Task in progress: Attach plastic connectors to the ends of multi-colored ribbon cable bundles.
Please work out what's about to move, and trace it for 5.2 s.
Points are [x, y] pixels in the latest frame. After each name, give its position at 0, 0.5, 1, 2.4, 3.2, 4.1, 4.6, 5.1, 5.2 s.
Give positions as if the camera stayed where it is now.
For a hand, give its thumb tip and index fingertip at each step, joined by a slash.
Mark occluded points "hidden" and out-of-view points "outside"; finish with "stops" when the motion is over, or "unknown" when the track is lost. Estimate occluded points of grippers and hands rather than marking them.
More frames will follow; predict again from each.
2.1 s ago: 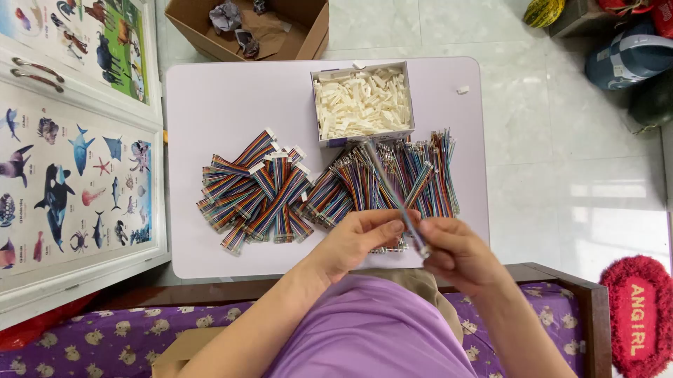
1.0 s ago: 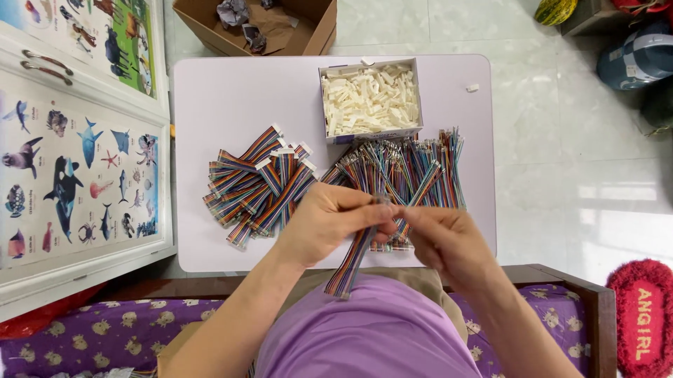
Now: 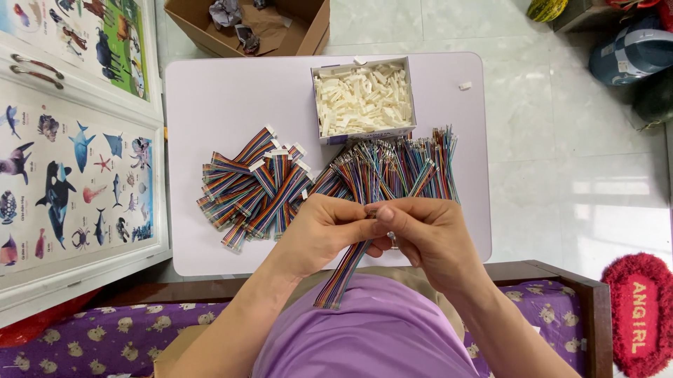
rainbow ribbon cable: [351, 258] [346, 248] [340, 262] [347, 242] [331, 260] [330, 274] [332, 269] stops
small white plastic connector: hidden hidden [404, 224] hidden [384, 219] [388, 244] [388, 243] [389, 238] [389, 237]
left hand: [382, 223]/[389, 230] [375, 217]/[384, 223] [356, 229]/[365, 236] [368, 225]/[373, 225] [359, 225]/[370, 233] [369, 255]/[373, 268] [372, 254]/[376, 263] [374, 246]/[378, 256] [373, 246]/[379, 257]
right hand: [388, 208]/[375, 214] [391, 202]/[377, 206] [405, 224]/[391, 176] [389, 216]/[379, 221] [397, 218]/[378, 194] [398, 242]/[381, 234] [397, 241]/[377, 234] [398, 236]/[378, 229] [399, 235]/[378, 225]

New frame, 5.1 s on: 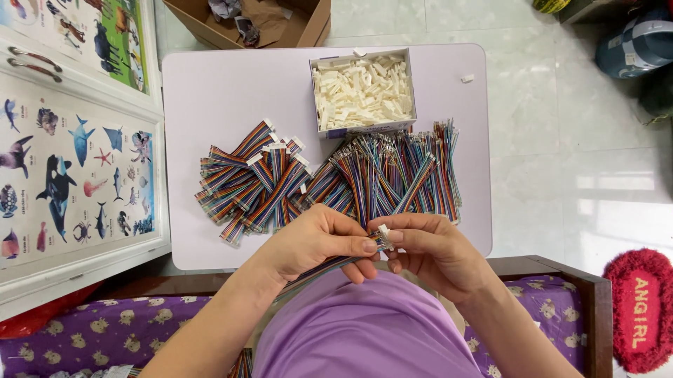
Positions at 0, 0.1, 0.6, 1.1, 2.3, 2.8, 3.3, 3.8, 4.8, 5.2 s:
rainbow ribbon cable: [331, 264] [331, 263] [339, 265] [335, 270] [327, 272] [326, 271] [321, 267] [321, 265] [327, 263] [335, 240]
small white plastic connector: [386, 235] [386, 234] hidden hidden [385, 246] [383, 243] [381, 242] [379, 243] [365, 239] [363, 234]
left hand: [370, 243]/[374, 253] [369, 243]/[375, 254] [377, 241]/[384, 249] [373, 240]/[384, 247] [368, 255]/[371, 267] [371, 251]/[369, 264] [367, 250]/[367, 261] [367, 252]/[365, 265] [355, 246]/[360, 260] [357, 245]/[355, 260]
right hand: [395, 233]/[375, 226] [396, 233]/[375, 222] [397, 224]/[383, 233] [390, 230]/[374, 229] [397, 247]/[383, 238] [395, 241]/[381, 235] [393, 241]/[381, 238] [390, 243]/[380, 239] [371, 241]/[368, 237] [366, 242]/[364, 238]

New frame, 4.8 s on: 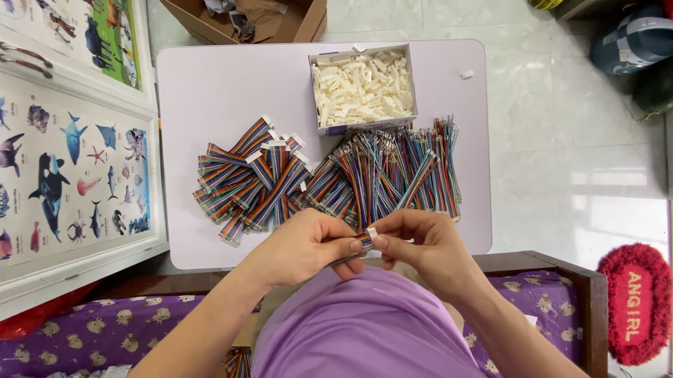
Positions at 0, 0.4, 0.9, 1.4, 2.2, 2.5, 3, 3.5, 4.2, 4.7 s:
rainbow ribbon cable: [334, 259] [341, 236] [345, 229] [350, 235] hidden hidden hidden hidden hidden hidden
small white plastic connector: [372, 235] [370, 230] [370, 220] [365, 228] hidden hidden hidden hidden hidden hidden
bunch of ribbon cables with white connectors: [251, 180] [251, 180] [251, 180] [251, 180] [268, 188] [260, 199] [249, 217] [175, 303] [223, 361] hidden
rainbow ribbon cable: hidden hidden hidden hidden hidden hidden hidden [278, 197] [278, 197] [268, 238]
left hand: [363, 242]/[367, 256] [364, 241]/[362, 256] [358, 234]/[350, 247] [359, 238]/[345, 245] [306, 207]/[253, 139] [286, 209]/[249, 189] [268, 214]/[255, 210] [188, 301]/[184, 284] [181, 300]/[174, 302] [264, 258]/[260, 254]
right hand: [379, 237]/[374, 233] [373, 238]/[371, 234] [377, 224]/[372, 218] [371, 232]/[366, 228] [511, 209]/[519, 200] [492, 208]/[508, 204] [490, 206]/[506, 202] [499, 209]/[514, 206] [502, 213]/[516, 212] [483, 206]/[500, 202]

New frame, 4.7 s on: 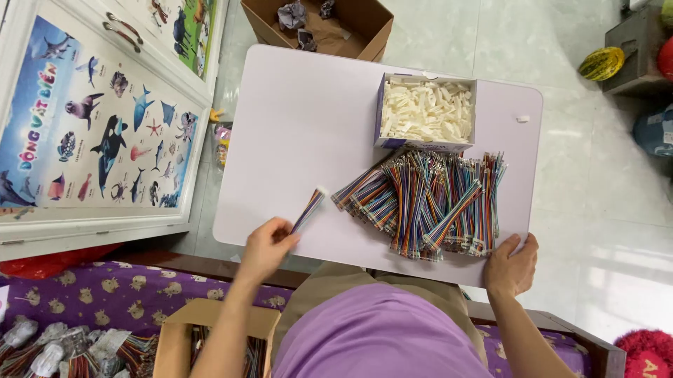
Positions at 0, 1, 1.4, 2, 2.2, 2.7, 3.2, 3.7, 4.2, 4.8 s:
handful of white plastic connectors: hidden hidden hidden hidden hidden hidden hidden [452, 83] [449, 92] [486, 121]
rainbow ribbon cable: [452, 213] [452, 213] [452, 213] [452, 213] [452, 213] [452, 213] [452, 213] [452, 213] [469, 210] [403, 173]
left hand: [297, 238]/[292, 234] [353, 200]/[338, 187] [343, 205]/[342, 183] [343, 205]/[340, 182] [341, 207]/[338, 184] [340, 205]/[338, 181] [340, 205]/[337, 180] [343, 203]/[339, 179] [453, 244]/[445, 219] [381, 213]/[385, 220]
right hand: [515, 236]/[530, 236] [521, 233]/[534, 231] [538, 169]/[537, 154] [504, 106]/[502, 96] [397, 115]/[404, 91] [405, 112]/[407, 108] [400, 72]/[415, 87] [473, 49]/[460, 55] [482, 57]/[453, 66] [478, 85]/[460, 87]

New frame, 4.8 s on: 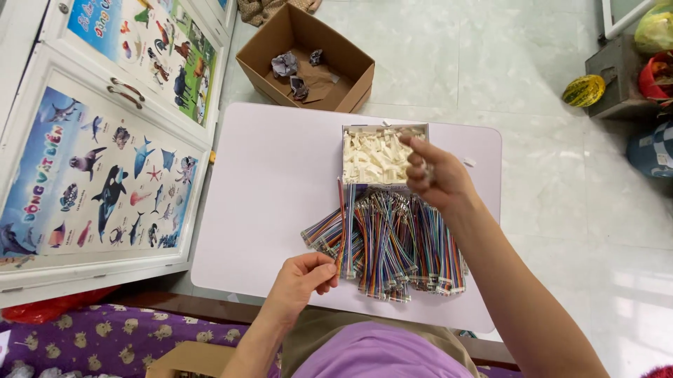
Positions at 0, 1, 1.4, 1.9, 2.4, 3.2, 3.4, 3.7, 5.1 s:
handful of white plastic connectors: [426, 172] hidden hidden [405, 266] [403, 269] [398, 262] [402, 265] [399, 276] [410, 257]
rainbow ribbon cable: [346, 229] [346, 240] [353, 287] [348, 293] [343, 291] [340, 275] [341, 288] [342, 286] [326, 280]
small white plastic connector: hidden hidden hidden hidden hidden hidden [375, 238] [366, 249] [374, 259]
left hand: [331, 266]/[336, 272] [334, 199]/[348, 199] [377, 254]/[383, 258] [371, 257]/[376, 263] [368, 253]/[371, 261] [354, 247]/[365, 250] [363, 261]/[373, 268] [367, 260]/[375, 265] [364, 268]/[361, 277]
right hand: [414, 141]/[401, 142] [369, 285]/[368, 295] [382, 229]/[368, 243] [384, 227]/[368, 246] [389, 223]/[368, 248] [398, 241]/[366, 228] [389, 237]/[369, 228] [383, 245]/[370, 248] [382, 265]/[377, 261]

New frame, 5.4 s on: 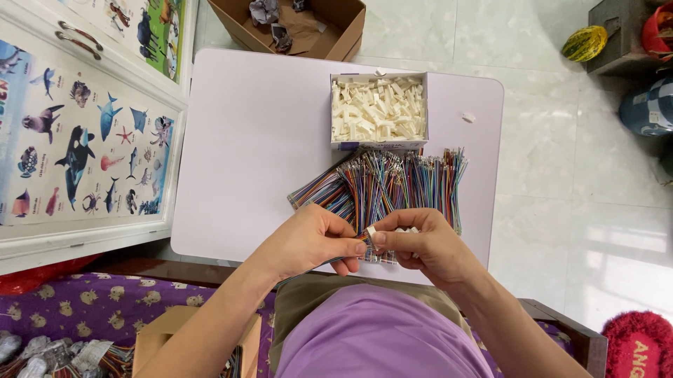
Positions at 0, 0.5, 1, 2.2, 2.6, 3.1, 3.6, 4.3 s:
handful of white plastic connectors: [407, 231] [404, 232] [405, 232] [447, 219] [434, 240] [418, 265] hidden hidden
rainbow ribbon cable: [324, 260] [329, 254] [342, 240] [264, 187] [261, 180] stops
small white plastic connector: [371, 234] [369, 232] [370, 233] [301, 176] stops
rainbow ribbon cable: hidden hidden hidden hidden hidden [364, 216] [420, 204] [367, 213]
left hand: [363, 246]/[360, 256] [362, 240]/[358, 251] [358, 243]/[352, 261] [303, 185]/[291, 162] [371, 256]/[371, 237] [378, 233]/[382, 245] [340, 186]/[393, 203] [375, 203]/[381, 211]
right hand: [379, 240]/[375, 237] [373, 242]/[370, 240] [375, 237]/[372, 237] [445, 175]/[424, 199] [381, 249]/[402, 275] [392, 266]/[386, 273] [446, 274]/[447, 296] [393, 266]/[392, 281]

